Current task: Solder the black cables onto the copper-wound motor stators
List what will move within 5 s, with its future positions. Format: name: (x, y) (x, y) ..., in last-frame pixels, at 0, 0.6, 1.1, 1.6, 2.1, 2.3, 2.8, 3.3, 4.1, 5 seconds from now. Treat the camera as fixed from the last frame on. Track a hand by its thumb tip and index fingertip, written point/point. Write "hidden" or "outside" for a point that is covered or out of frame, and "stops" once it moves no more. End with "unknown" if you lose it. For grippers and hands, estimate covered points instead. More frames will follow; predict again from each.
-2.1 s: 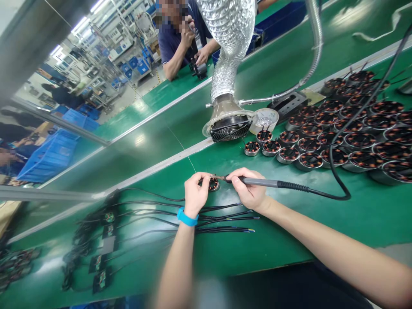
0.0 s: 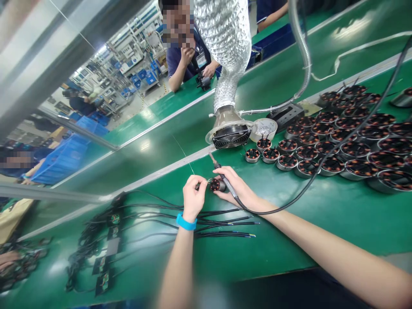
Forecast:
thin solder wire: (190, 166) (186, 172) (185, 177) (187, 173) (194, 167) stops
left hand: (206, 181)/(208, 187) (213, 191)/(210, 187) (208, 191)/(208, 195) (210, 190)/(207, 193) (213, 190)/(208, 191) (212, 188)/(208, 193) (216, 192)/(204, 190) (212, 189)/(204, 189) (209, 183)/(209, 186) (211, 182)/(210, 189)
right hand: (217, 191)/(214, 173) (221, 191)/(212, 179) (221, 191)/(210, 182) (221, 191)/(210, 182) (220, 191)/(212, 180) (220, 191)/(212, 180) (221, 191)/(212, 180) (220, 190)/(213, 179) (220, 189)/(214, 178) (217, 192)/(215, 176)

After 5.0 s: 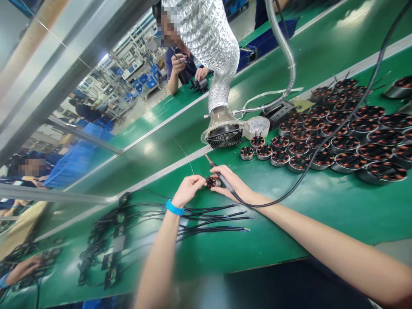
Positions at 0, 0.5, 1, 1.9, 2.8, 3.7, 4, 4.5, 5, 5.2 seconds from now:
grey soldering iron: (225, 181) (227, 186) (271, 180) (259, 170) (238, 185) (229, 184) (229, 184) (230, 184) (232, 182) (235, 181)
thin solder wire: (190, 164) (190, 170) (191, 165) (191, 179) (196, 169) (191, 173) (189, 168) (194, 172) (190, 169) (192, 183)
copper-wound motor stator: (214, 182) (216, 182) (209, 183) (198, 162) stops
copper-wound motor stator: (264, 152) (264, 152) (264, 152) (254, 165) (229, 187) (220, 186) (219, 186) (220, 187) (222, 184) (224, 182)
black cable: (156, 193) (161, 195) (166, 198) (170, 198) stops
black cable: (154, 205) (154, 205) (154, 205) (154, 205) (154, 205) (154, 205) (154, 205) (154, 205) (154, 205) (161, 211)
left hand: (208, 180)/(207, 187) (212, 179)/(209, 188) (219, 188)/(211, 178) (212, 193)/(220, 195) (222, 177)/(225, 181) (218, 189)/(221, 193) (216, 176)/(216, 186) (220, 180)/(221, 187) (213, 180)/(215, 183) (216, 207)/(217, 206)
right hand: (213, 189)/(210, 174) (216, 185)/(212, 176) (262, 174)/(253, 167) (258, 171)/(247, 159) (228, 194)/(224, 178) (220, 192)/(218, 178) (218, 194)/(218, 177) (218, 194)/(219, 177) (220, 190)/(221, 173) (219, 188)/(222, 171)

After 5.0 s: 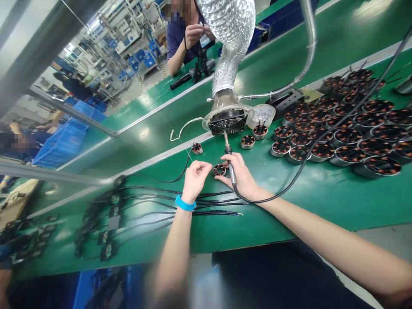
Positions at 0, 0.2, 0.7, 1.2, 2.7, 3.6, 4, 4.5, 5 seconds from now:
grey soldering iron: (231, 169) (233, 169) (227, 172) (225, 174) (222, 181) (245, 176) (250, 183) (252, 182) (245, 177)
thin solder wire: (189, 154) (189, 169) (183, 158) (192, 158) (193, 158) (185, 162) stops
black cable: (164, 190) (163, 191) (152, 194) (157, 190) (159, 192) (163, 190) stops
left hand: (211, 166)/(214, 170) (212, 193)/(213, 192) (202, 182)/(203, 181) (209, 178)/(210, 180) (211, 184)/(209, 187) (209, 179)/(209, 179) stops
right hand: (217, 176)/(221, 159) (217, 175)/(222, 158) (213, 177)/(217, 161) (215, 177)/(213, 167) (212, 180)/(208, 176) (231, 170)/(225, 167) (231, 177)/(225, 181) (233, 176)/(227, 179) (230, 169)/(224, 168)

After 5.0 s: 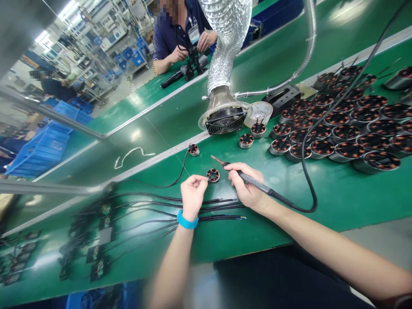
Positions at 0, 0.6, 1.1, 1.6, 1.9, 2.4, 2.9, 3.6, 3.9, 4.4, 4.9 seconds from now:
grey soldering iron: (248, 179) (225, 174) (223, 178) (223, 181) (231, 178) (257, 180) (258, 179) (246, 181) (226, 181) (223, 182) (221, 183)
thin solder wire: (182, 164) (182, 162) (185, 160) (186, 160) (184, 160) (185, 161) (185, 161) (185, 161) (186, 159) (187, 157) (181, 158)
right hand: (232, 171)/(225, 170) (216, 179)/(212, 161) (212, 182)/(207, 165) (215, 178)/(206, 170) (221, 174)/(215, 166) (236, 176)/(229, 180) (237, 174)/(230, 178) (228, 174)/(221, 173) (215, 177)/(207, 169) (214, 178)/(206, 173) (214, 179)/(204, 175)

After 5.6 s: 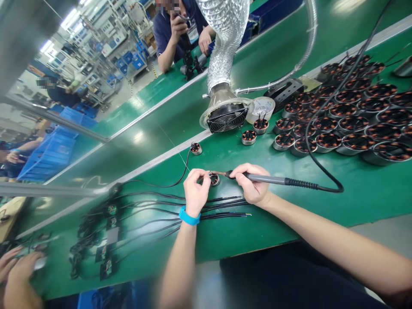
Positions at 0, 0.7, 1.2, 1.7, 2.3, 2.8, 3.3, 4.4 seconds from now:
grey soldering iron: (259, 178) (258, 180) (261, 179) (228, 177) (227, 169) (230, 172) (227, 173) (226, 175)
copper-wound motor stator: (214, 179) (214, 179) (214, 179) (215, 177) (218, 174) stops
right hand: (236, 172)/(232, 178) (234, 175)/(230, 180) (237, 173)/(232, 177) (216, 184)/(214, 163) (217, 181)/(212, 162) (223, 179)/(213, 164) (223, 179)/(213, 167) (224, 178)/(213, 169)

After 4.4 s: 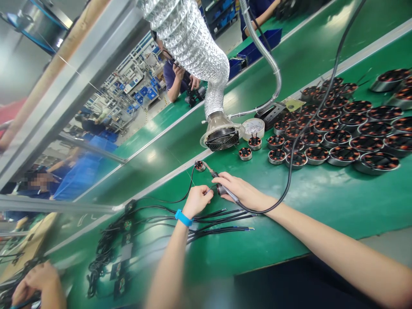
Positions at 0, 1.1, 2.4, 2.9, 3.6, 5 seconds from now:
grey soldering iron: (225, 189) (226, 190) (227, 189) (227, 188) (227, 189) (255, 163)
copper-wound motor stator: (221, 189) (219, 189) (220, 189) (220, 188) (218, 189) (205, 171)
black cable: (167, 209) (167, 209) (166, 210) (164, 209) hidden (181, 205)
left hand: (212, 192)/(211, 201) (214, 181)/(211, 192) (217, 192)/(214, 195) (215, 194)/(209, 196) (220, 191)/(211, 198) unknown
right hand: (224, 193)/(213, 184) (223, 194)/(211, 185) (223, 195)/(213, 184) (223, 194)/(214, 183) (220, 199)/(213, 184) (254, 162)/(244, 155)

